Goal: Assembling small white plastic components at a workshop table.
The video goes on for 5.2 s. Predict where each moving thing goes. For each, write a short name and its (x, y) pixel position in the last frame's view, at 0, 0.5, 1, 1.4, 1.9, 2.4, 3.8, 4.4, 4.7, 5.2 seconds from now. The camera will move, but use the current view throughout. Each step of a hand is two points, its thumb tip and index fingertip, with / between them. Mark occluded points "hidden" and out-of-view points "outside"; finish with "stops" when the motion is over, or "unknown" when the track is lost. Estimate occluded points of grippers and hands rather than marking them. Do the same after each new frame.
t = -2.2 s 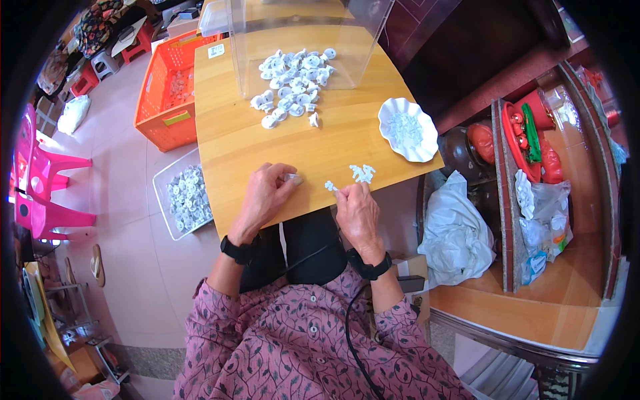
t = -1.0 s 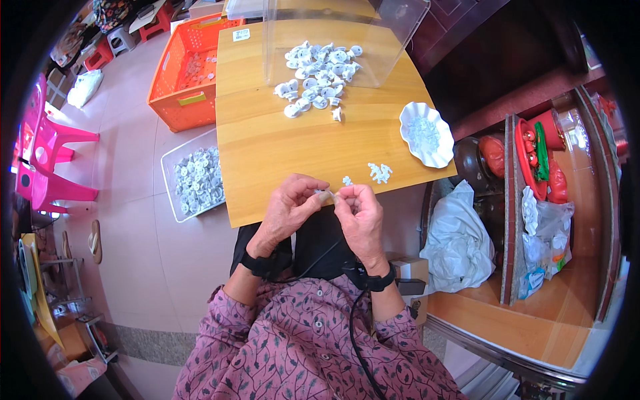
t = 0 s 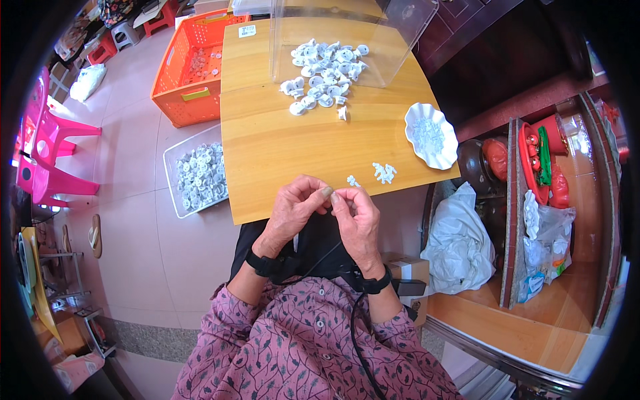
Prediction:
round white plastic cap: (328, 192) (333, 194) (329, 196) (327, 197) (327, 200) (324, 202) (322, 204) (321, 200) (307, 186) (208, 119)
left hand: (327, 190)/(328, 192) (325, 198)/(334, 185) (324, 206)/(327, 183) (324, 210)/(327, 187) (325, 211)/(327, 190) (323, 212)/(327, 190) (323, 217)/(326, 196) (319, 212)/(322, 192) (306, 193)/(310, 177) (205, 121)/(208, 114)
right hand: (335, 196)/(337, 197) (347, 196)/(345, 197) (339, 202)/(342, 202) (337, 202)/(342, 201) (336, 201)/(342, 202) (333, 204)/(339, 204) (331, 204)/(336, 205) (329, 200)/(332, 205) (331, 203)/(332, 207) (346, 215)/(348, 219)

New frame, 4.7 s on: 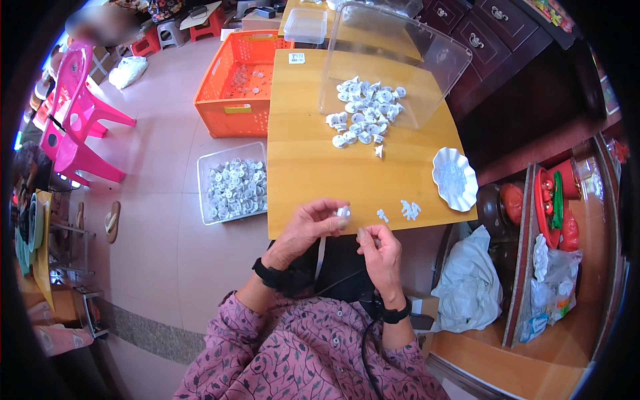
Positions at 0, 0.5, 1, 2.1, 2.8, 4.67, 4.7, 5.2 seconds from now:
round white plastic cap: (343, 213) (259, 136) hidden hidden hidden hidden hidden hidden
round white plastic cap: (340, 141) (340, 141) (340, 141) (340, 152) (355, 204) (352, 231) stops
small white plastic pin: (386, 219) (386, 219) (386, 219) (383, 232) (374, 232) hidden hidden hidden
left hand: (342, 219)/(346, 205) (257, 138)/(259, 131) (225, 154)/(220, 153) (341, 158)/(340, 145) (352, 203)/(354, 197) (348, 241)/(355, 222) stops
right hand: (361, 231)/(362, 235) (372, 244)/(373, 248) (377, 239)/(379, 239) (387, 232)/(388, 230) (374, 235)/(376, 235) (358, 238)/(365, 236) stops

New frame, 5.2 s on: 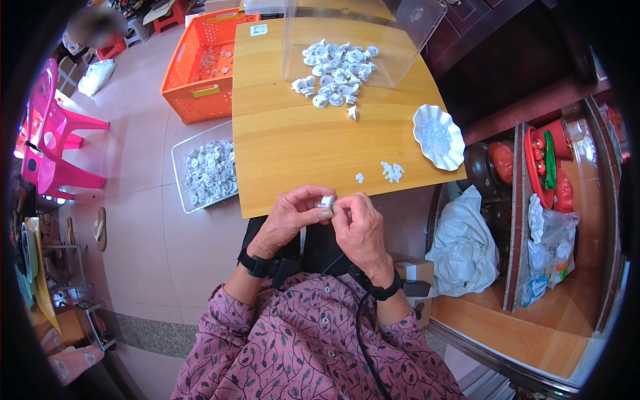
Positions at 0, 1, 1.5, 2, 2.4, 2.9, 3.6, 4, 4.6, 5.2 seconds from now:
round white plastic cap: (327, 201) (326, 201) (325, 204) (326, 206) (327, 204) (327, 205) (323, 203) (315, 202) (222, 164) hidden
left hand: (326, 213)/(331, 194) (326, 211)/(330, 195) (325, 214)/(329, 196) (327, 218)/(331, 196) (324, 216)/(330, 194) (327, 217)/(331, 196) (321, 214)/(328, 192) (315, 214)/(320, 192) (219, 165)/(219, 155) (289, 133)/(287, 127)

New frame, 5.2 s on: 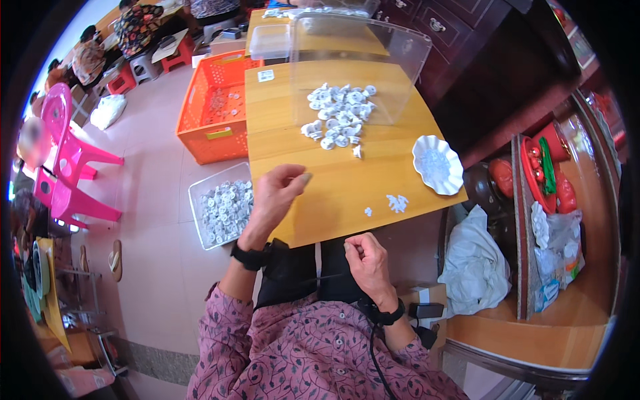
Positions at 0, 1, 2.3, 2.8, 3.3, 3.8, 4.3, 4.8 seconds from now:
round white plastic cap: (357, 152) (369, 163) (341, 216) (343, 225) (344, 229) (346, 228) (344, 230) (346, 234)
small white plastic pin: hidden (384, 209) (381, 214) (382, 219) (381, 220) (363, 256) stops
small white plastic pin: hidden hidden hidden hidden hidden hidden (374, 227) (356, 234)
left hand: (302, 174)/(300, 168) (354, 167)/(353, 150) (342, 217)/(344, 213) (335, 222)/(345, 218) (336, 223)/(345, 220) (338, 226)/(346, 222) (343, 240)/(341, 218) (346, 247)/(343, 222)
right hand: (349, 244)/(351, 242) (390, 220)/(390, 210) (383, 226)/(383, 218) (385, 226)/(386, 223) (382, 227)/(385, 222) (383, 217)/(385, 215) (375, 226)/(375, 225) (358, 235)/(359, 234)

